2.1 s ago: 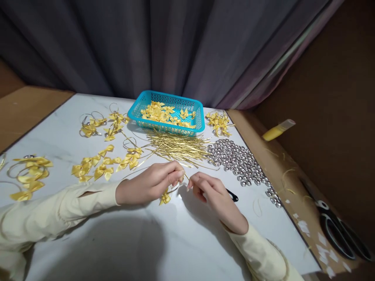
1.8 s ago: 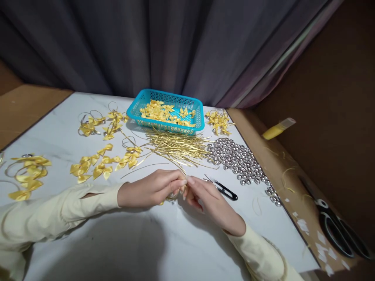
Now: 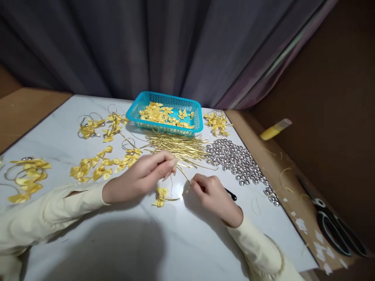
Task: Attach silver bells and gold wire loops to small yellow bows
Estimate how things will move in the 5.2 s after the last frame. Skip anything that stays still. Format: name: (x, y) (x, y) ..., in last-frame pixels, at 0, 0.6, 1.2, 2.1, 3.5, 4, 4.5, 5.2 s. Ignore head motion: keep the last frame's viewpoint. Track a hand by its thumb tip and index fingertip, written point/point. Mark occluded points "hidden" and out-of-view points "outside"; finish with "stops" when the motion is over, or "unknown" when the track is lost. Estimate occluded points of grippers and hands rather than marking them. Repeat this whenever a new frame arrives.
yellow bow with silver bell and gold loop: (161, 196) (147, 202) (160, 194) (157, 197) (167, 189) (180, 191) (184, 194) (182, 195)
gold twist wire: (183, 173) (189, 179) (222, 181) (270, 147) hidden hidden hidden hidden
left hand: (174, 163)/(169, 176) (183, 176)/(187, 188) (162, 200)/(168, 199) (164, 205)/(171, 199) (166, 202)/(172, 185) (174, 205)/(180, 185) (172, 196)/(183, 194) (170, 202)/(180, 203)
right hand: (192, 182)/(197, 193) (174, 191)/(177, 200) (224, 161)/(216, 168) (295, 141)/(276, 137) (177, 185)/(173, 189) (183, 179)/(181, 183) (182, 180)/(179, 185) (191, 173)/(191, 179)

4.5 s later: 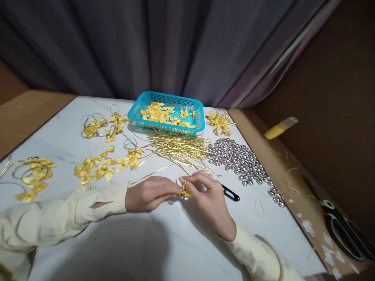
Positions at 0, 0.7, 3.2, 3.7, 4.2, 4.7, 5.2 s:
yellow bow with silver bell and gold loop: (185, 194) (183, 194) hidden (139, 163) stops
gold twist wire: hidden hidden (230, 166) (233, 161) (225, 171) (211, 173) (213, 175)
thin gold cord: hidden hidden (142, 184) (208, 183) (205, 185) (201, 186) hidden
left hand: (173, 196)/(184, 194) (172, 201)/(181, 202) unknown
right hand: (183, 180)/(181, 185) (192, 173)/(192, 179) (226, 162)/(222, 172) (225, 162)/(222, 171) (246, 168)/(258, 163) (215, 174)/(216, 186) (214, 175)/(216, 189)

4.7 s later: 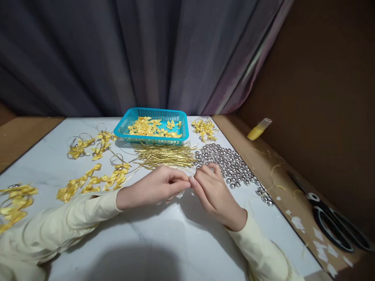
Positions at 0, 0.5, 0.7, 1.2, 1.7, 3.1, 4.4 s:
gold twist wire: (190, 180) (191, 181) (192, 181) (192, 181) (193, 181) (177, 187) (176, 187)
thin gold cord: (180, 194) hidden hidden hidden hidden (159, 206) (152, 211)
left hand: (190, 184)/(186, 197) (192, 185)/(190, 196) (192, 187)/(191, 196) (194, 187)/(191, 197) (190, 190)/(192, 197) (176, 188)/(176, 197) (174, 185)/(176, 192)
right hand: (193, 181)/(197, 193) (193, 181)/(195, 195) (193, 181)/(197, 196) (194, 181)/(200, 195) (197, 185)/(203, 200) (183, 186)/(177, 191) (182, 188)/(177, 191)

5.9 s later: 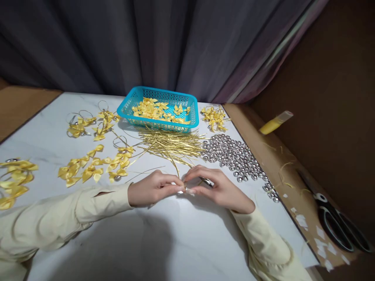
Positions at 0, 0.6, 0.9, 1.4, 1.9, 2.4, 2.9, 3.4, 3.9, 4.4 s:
gold twist wire: (185, 187) (186, 188) (184, 189) (184, 195) (189, 217) (186, 218) (190, 208) (194, 204) (185, 219) (187, 209)
small silver bell: hidden hidden hidden hidden hidden (176, 195) (176, 190) (187, 189) (182, 186) (183, 183)
left hand: (181, 188)/(183, 193) (181, 191)/(183, 194) (180, 190)/(183, 195) (185, 188)/(183, 198) (181, 198)/(181, 206) (180, 191)/(183, 198) (179, 182)/(181, 191) (185, 192)/(186, 190) (182, 191)/(178, 197) (182, 181)/(177, 188)
right hand: (189, 189)/(186, 184) (188, 190)/(189, 190) (187, 190)/(187, 190) (184, 188)/(186, 191) (179, 199)/(186, 201) (184, 202)/(185, 190) (190, 190)/(193, 184) (188, 194)/(195, 184) (184, 194)/(195, 185) (184, 188)/(188, 192)

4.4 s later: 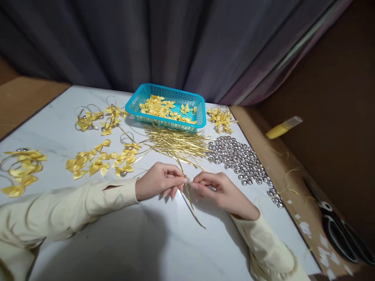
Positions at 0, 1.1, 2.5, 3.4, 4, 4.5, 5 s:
gold twist wire: (193, 209) (190, 208) (206, 194) (259, 183) (251, 207) (206, 183) (202, 181)
small silver bell: (189, 183) (181, 186) hidden hidden hidden hidden hidden
left hand: (189, 180)/(183, 187) (188, 168)/(180, 182) (182, 159)/(184, 170) (179, 191)/(186, 201) (198, 176)/(206, 170) (198, 175)/(192, 187) (197, 178)/(194, 191)
right hand: (190, 187)/(194, 192) (180, 193)/(184, 191) (196, 190)/(209, 197) (230, 154)/(239, 167) (220, 172)/(231, 190) (203, 188)/(208, 199) (201, 183)/(202, 187)

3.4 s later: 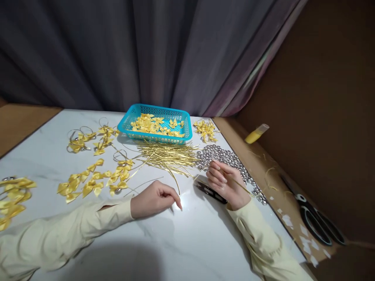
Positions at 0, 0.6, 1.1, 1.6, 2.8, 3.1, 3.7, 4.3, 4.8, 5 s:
gold twist wire: (237, 183) (231, 205) (195, 189) (191, 188) (191, 187) (191, 186) (190, 188) (189, 188) (187, 186) (187, 186)
thin gold cord: hidden hidden hidden hidden (174, 198) (175, 196) (172, 200) (168, 200) stops
small silver bell: hidden hidden hidden hidden (183, 199) (183, 197) (182, 199) (184, 195) (183, 189) (181, 191)
left hand: (172, 201)/(180, 210) (187, 183)/(194, 177) (187, 183)/(183, 195) (186, 186)/(185, 198) (186, 185)/(183, 199) (186, 182)/(179, 194) (185, 182)/(177, 193) (185, 186)/(185, 194) (181, 184)/(176, 188) (179, 187)/(175, 186)
right hand: (213, 162)/(221, 172) (205, 178)/(215, 192) (192, 194)/(197, 203) (190, 189)/(192, 193) (194, 189)/(192, 198) (194, 189)/(192, 197) (193, 190)/(193, 199) stops

